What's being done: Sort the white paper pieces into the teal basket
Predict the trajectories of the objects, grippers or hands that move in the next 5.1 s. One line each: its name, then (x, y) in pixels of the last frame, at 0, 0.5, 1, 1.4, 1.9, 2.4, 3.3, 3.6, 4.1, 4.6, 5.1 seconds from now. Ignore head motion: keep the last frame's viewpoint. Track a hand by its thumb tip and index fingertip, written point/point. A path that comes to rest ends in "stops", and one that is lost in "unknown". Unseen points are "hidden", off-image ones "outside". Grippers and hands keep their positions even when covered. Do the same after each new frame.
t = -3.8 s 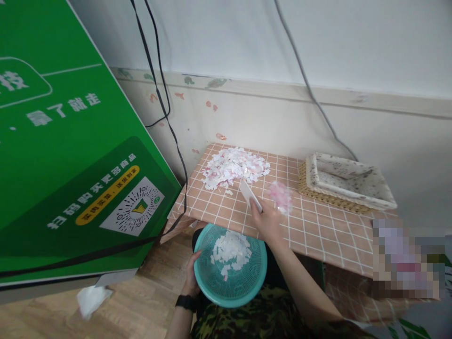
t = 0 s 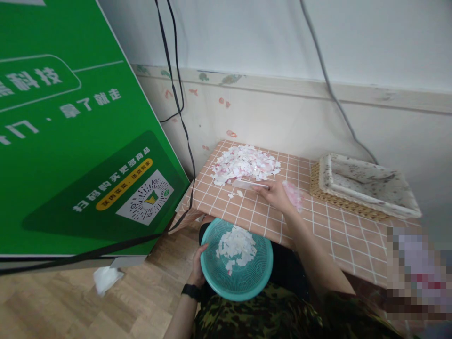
teal plastic basket: (237, 259) (233, 262) (230, 261) (229, 260) (229, 261) (229, 261) (229, 261) (227, 261) (228, 257) (230, 258) (233, 257)
white plastic scraper card: (249, 186) (248, 192) (244, 197) (247, 203) (247, 206) (245, 202) (245, 207) (242, 207) (239, 223) (251, 202) (222, 183)
small bunch of white paper pieces: (237, 194) (237, 196) (237, 203) (237, 206) (237, 209) (237, 209) (237, 211) (237, 214) (232, 226) hidden hidden
left hand: (209, 245)/(213, 245) (204, 244)/(209, 245) (200, 245)/(206, 244) (199, 245)/(203, 244) (198, 247)/(202, 245) (197, 248)/(202, 246) (199, 251)/(204, 247) (197, 250)/(205, 245) (198, 247)/(207, 241) (199, 248)/(206, 243) (207, 249)/(213, 247)
right hand: (255, 188)/(252, 188) (254, 194)/(249, 191) (252, 198)/(247, 196) (254, 206)/(247, 202) (255, 209)/(248, 206) (252, 201)/(251, 201) (253, 209)/(247, 205) (251, 211)/(244, 206) (248, 227)/(240, 222) (257, 208)/(251, 203) (229, 183)/(226, 183)

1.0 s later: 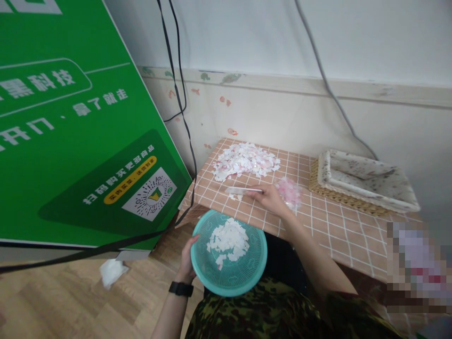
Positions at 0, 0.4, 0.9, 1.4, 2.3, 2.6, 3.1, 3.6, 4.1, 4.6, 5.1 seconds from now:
white plastic scraper card: (243, 191) (246, 196) (246, 199) (244, 196) (244, 200) (241, 200) (238, 215) (249, 195) (222, 177) (238, 176) (247, 175)
small bunch of white paper pieces: (236, 197) (236, 199) (236, 201) (236, 202) (236, 204) (236, 207) (232, 218) hidden hidden hidden hidden
right hand: (251, 192)/(246, 190) (253, 199)/(246, 196) (253, 202)/(247, 199) (250, 194)/(250, 195) (251, 202)/(246, 199) (249, 203)/(243, 199) (246, 219)/(239, 214) (255, 200)/(250, 196) (229, 178)/(226, 177) (243, 172)/(245, 174) (251, 172)/(254, 175)

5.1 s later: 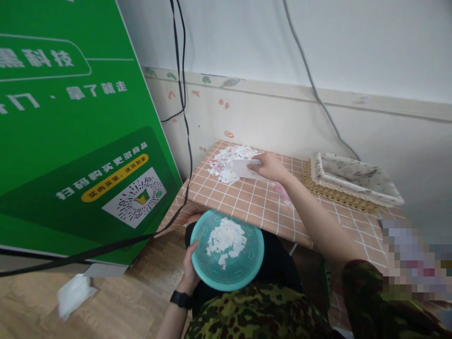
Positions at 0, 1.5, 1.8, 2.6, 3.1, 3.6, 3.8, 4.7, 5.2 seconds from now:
white plastic scraper card: (245, 169) (247, 171) (251, 174) (252, 175) (252, 177) (259, 182) (260, 185) (253, 180) (246, 180)
right hand: (250, 166)/(252, 169) (253, 170)/(256, 173) (256, 171)/(259, 175) (258, 173)/(259, 176) (257, 174)/(260, 177) (265, 180)/(267, 185) (266, 184)/(267, 190) (258, 181)/(257, 183) (251, 181)/(248, 181)

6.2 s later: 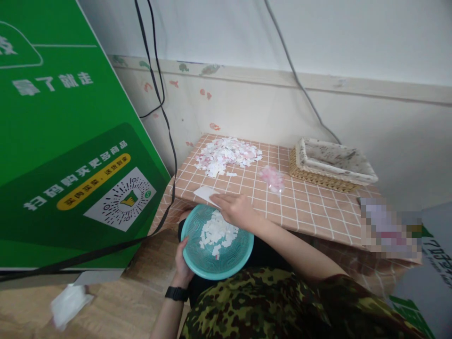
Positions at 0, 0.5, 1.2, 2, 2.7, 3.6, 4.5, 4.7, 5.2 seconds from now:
white plastic scraper card: (208, 195) (239, 186) (266, 174) (257, 168) (269, 170) (261, 164) (264, 168) stops
right hand: (222, 207)/(210, 199) (249, 201)/(240, 188) (272, 173)/(268, 173) (262, 164)/(262, 167) (273, 166)/(273, 170) (266, 163)/(265, 166) (268, 164)/(267, 163) stops

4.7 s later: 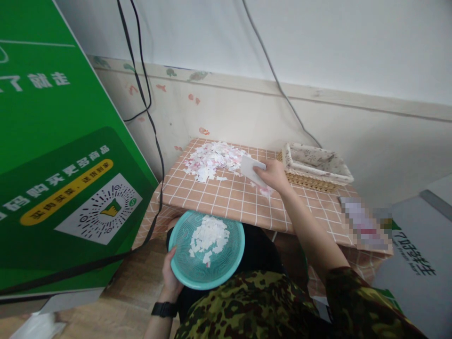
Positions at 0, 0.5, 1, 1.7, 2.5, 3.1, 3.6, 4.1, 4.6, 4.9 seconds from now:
white plastic scraper card: (253, 171) (252, 172) (252, 174) (244, 176) (235, 178) (230, 188) (238, 179) (228, 191) (226, 200) (224, 198)
small bunch of white paper pieces: hidden hidden hidden hidden (226, 182) (219, 191) (220, 191) (218, 192) (215, 203) hidden
right hand: (257, 168)/(255, 166) (258, 169)/(256, 169) (257, 172)/(255, 173) (249, 176)/(246, 175) (241, 182)/(237, 182) (239, 190)/(233, 186) (244, 185)/(239, 180) (236, 193)/(228, 190) (235, 203)/(226, 199) (232, 201)/(225, 197)

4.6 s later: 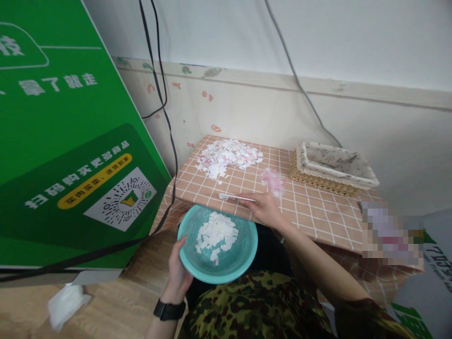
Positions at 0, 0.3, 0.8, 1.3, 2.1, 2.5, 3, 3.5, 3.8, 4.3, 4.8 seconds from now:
white plastic scraper card: (236, 198) (234, 195) (230, 170) (238, 171) (248, 186) (249, 195) (242, 200) (241, 183) (233, 189) (232, 182) (233, 175)
white paper piece: hidden hidden hidden (226, 180) (225, 197) (225, 197) (223, 201) hidden hidden hidden hidden
right hand: (245, 201)/(236, 197) (242, 199)/(235, 195) (237, 171)/(231, 168) (243, 170)/(240, 170) (255, 190)/(250, 188) (256, 198)/(250, 193) (248, 203)/(241, 199) (245, 187)/(240, 182) (239, 193)/(232, 188) (238, 186)/(233, 183) (238, 177)/(234, 176)

